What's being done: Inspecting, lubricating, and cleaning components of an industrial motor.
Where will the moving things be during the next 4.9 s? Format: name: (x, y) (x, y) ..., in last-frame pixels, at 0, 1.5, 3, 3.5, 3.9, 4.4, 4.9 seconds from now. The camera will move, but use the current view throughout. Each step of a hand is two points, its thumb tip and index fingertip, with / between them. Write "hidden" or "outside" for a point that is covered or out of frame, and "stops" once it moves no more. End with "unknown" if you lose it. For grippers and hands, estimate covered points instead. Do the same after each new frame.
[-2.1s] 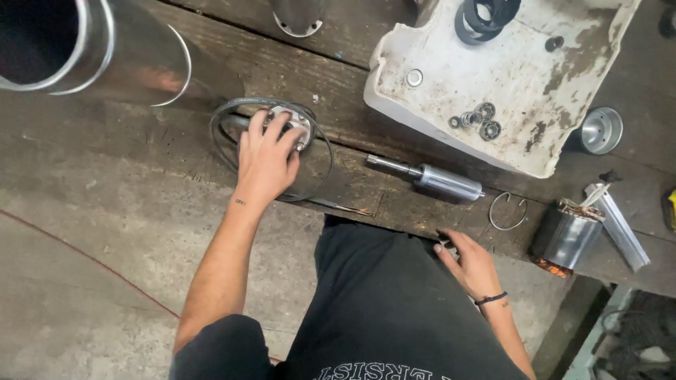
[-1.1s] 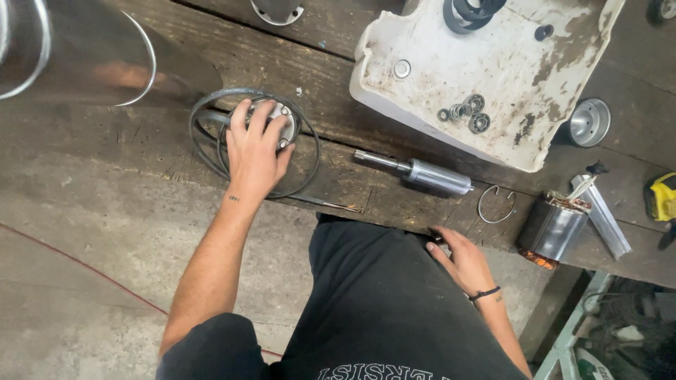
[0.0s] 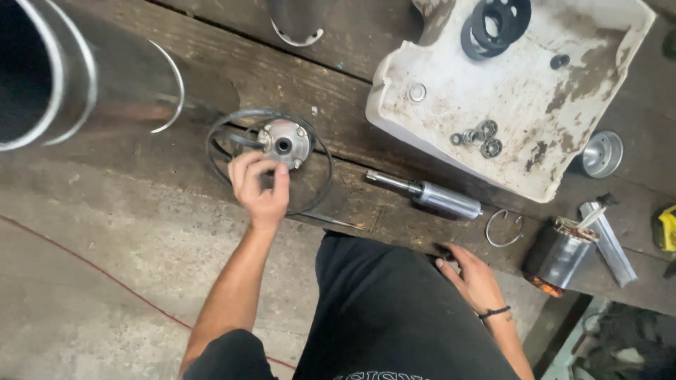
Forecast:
round metal motor end cap with black cable: (283, 145) (313, 158) (317, 164) stops
coil spring mechanical seal: (473, 136) (473, 136) (473, 136) (502, 143) (486, 246) (497, 293) (499, 299)
left hand: (281, 164)/(278, 166) (330, 176)/(306, 140) (458, 137)/(479, 118) (509, 154)/(526, 130) (500, 260)/(508, 226) (499, 301)/(508, 272) (504, 312)/(512, 283)
right hand: (440, 262)/(443, 246) (436, 253)/(436, 240) (462, 255)/(458, 244) (466, 259)/(462, 247) (505, 277)/(539, 247) (529, 304)/(540, 281) (529, 313)/(539, 290)

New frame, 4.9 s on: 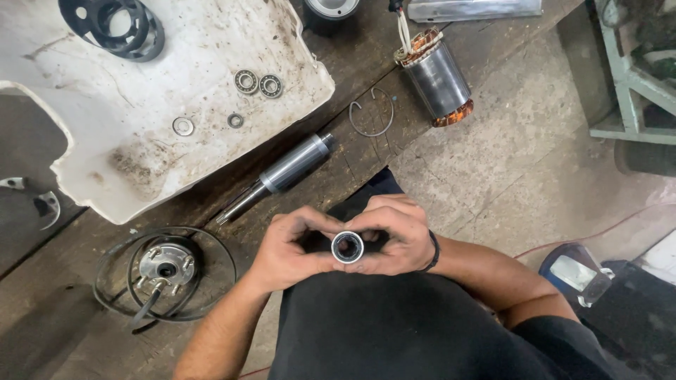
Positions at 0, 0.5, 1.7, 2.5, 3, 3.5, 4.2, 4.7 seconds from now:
coil spring mechanical seal: (348, 246) (373, 249) (452, 226) (418, 246) (557, 272) (672, 310) outside outside
small metal seal ring: (236, 120) (236, 120) (239, 114) (367, 224) (506, 233) (664, 274) outside outside
left hand: (347, 265)/(341, 226) (335, 259)/(324, 213) (234, 120)/(237, 103) (365, 229)/(375, 212) (522, 223)/(520, 237) outside/(670, 285) outside outside
right hand: (342, 265)/(346, 225) (364, 271)/(366, 230) (475, 241)/(440, 215) (417, 264)/(430, 232) (575, 289)/(585, 265) outside outside outside

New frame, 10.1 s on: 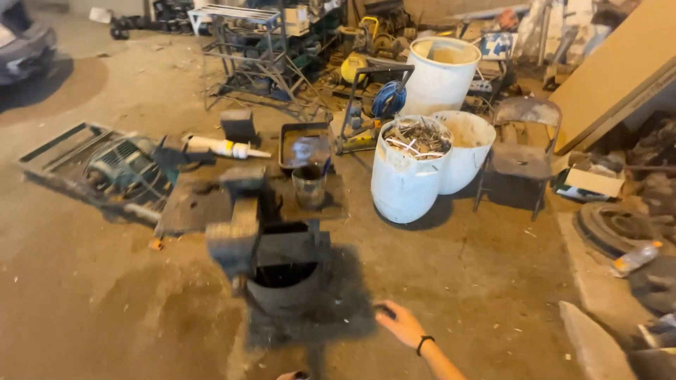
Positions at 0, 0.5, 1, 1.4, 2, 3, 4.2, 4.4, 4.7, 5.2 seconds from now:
coil spring mechanical seal: hidden (296, 211) (291, 180) (298, 169) (298, 173) (300, 172) (300, 167) (302, 168) (304, 171) (304, 159)
blue-handled paintbrush: (325, 169) (316, 174) (313, 159) (320, 155) (328, 159) (324, 156) (321, 150) (322, 155) stops
right hand: (381, 320)/(378, 310) (313, 172)/(314, 162) (315, 145)/(314, 150) (325, 136)/(326, 142) (335, 149)/(333, 149) (327, 141)/(329, 143) (321, 137)/(320, 143) (328, 148)/(325, 146) (338, 143)/(334, 144) (328, 144)/(326, 147)

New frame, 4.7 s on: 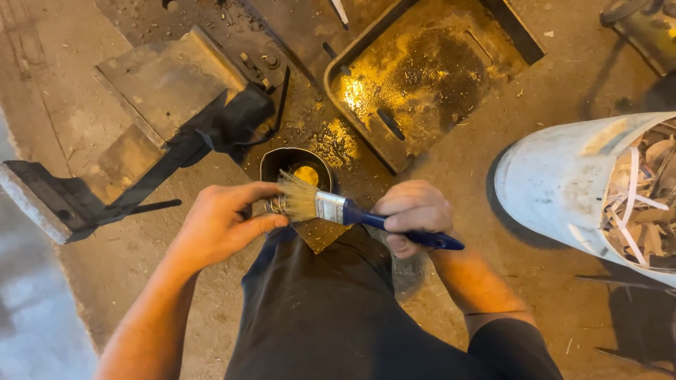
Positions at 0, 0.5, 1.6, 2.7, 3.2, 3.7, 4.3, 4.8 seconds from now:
coil spring mechanical seal: (276, 204) (290, 192) (258, 185) (258, 187) (269, 182) (270, 175) (270, 182) (275, 180)
blue-handled paintbrush: (359, 215) (366, 198) (346, 195) (369, 176) (350, 206) (356, 197) (360, 192) (353, 200)
left hand: (284, 218)/(280, 190) (275, 196)/(291, 181) (262, 191)/(259, 172) (272, 200)/(263, 171) (274, 179)/(272, 167) (276, 181)/(267, 160) (273, 186)/(270, 166) (277, 187)/(271, 166)
right hand: (385, 237)/(385, 225) (385, 202)/(382, 195) (376, 230)/(369, 193) (407, 163)/(404, 168) (390, 234)/(392, 221) (400, 225)/(398, 208) (397, 222)/(399, 202) (379, 237)/(386, 219)

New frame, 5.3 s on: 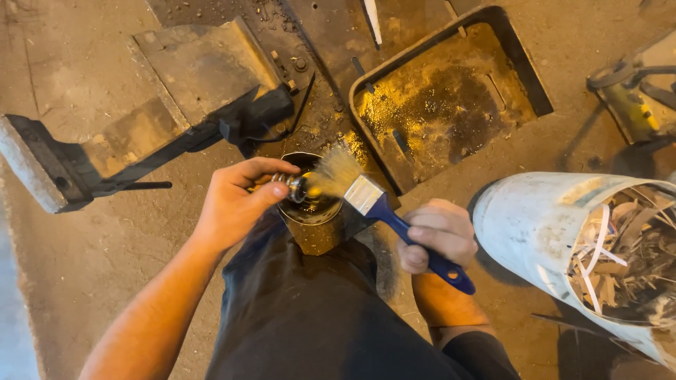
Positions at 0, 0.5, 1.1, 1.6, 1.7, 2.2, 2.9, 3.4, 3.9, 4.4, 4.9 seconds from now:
coil spring mechanical seal: (289, 187) (288, 195) (288, 186) (277, 193) (279, 197) (283, 204) (285, 210) (291, 216) (287, 209) (279, 198) (281, 189)
blue-handled paintbrush: (384, 213) (397, 218) (384, 215) (334, 202) (327, 202) (307, 201) (307, 201) (307, 201) (307, 201) (307, 201) (305, 194)
left hand: (289, 186)/(292, 169) (274, 194)/(290, 177) (295, 201)/(288, 168) (285, 207)/(278, 170) (287, 210)/(279, 173) (295, 216)/(285, 191) (296, 223)/(292, 190) (301, 226)/(299, 199) (298, 227)/(298, 195) (286, 215)/(282, 180) (288, 207)/(283, 171)
right hand: (404, 247)/(410, 231) (446, 260)/(433, 233) (404, 241)/(410, 227) (332, 232)/(333, 192) (341, 239)/(339, 198) (308, 238)/(295, 206) (322, 222)/(320, 207) (300, 206)/(315, 200) (392, 171)/(351, 173) (354, 187)/(341, 162) (310, 198)/(317, 195)

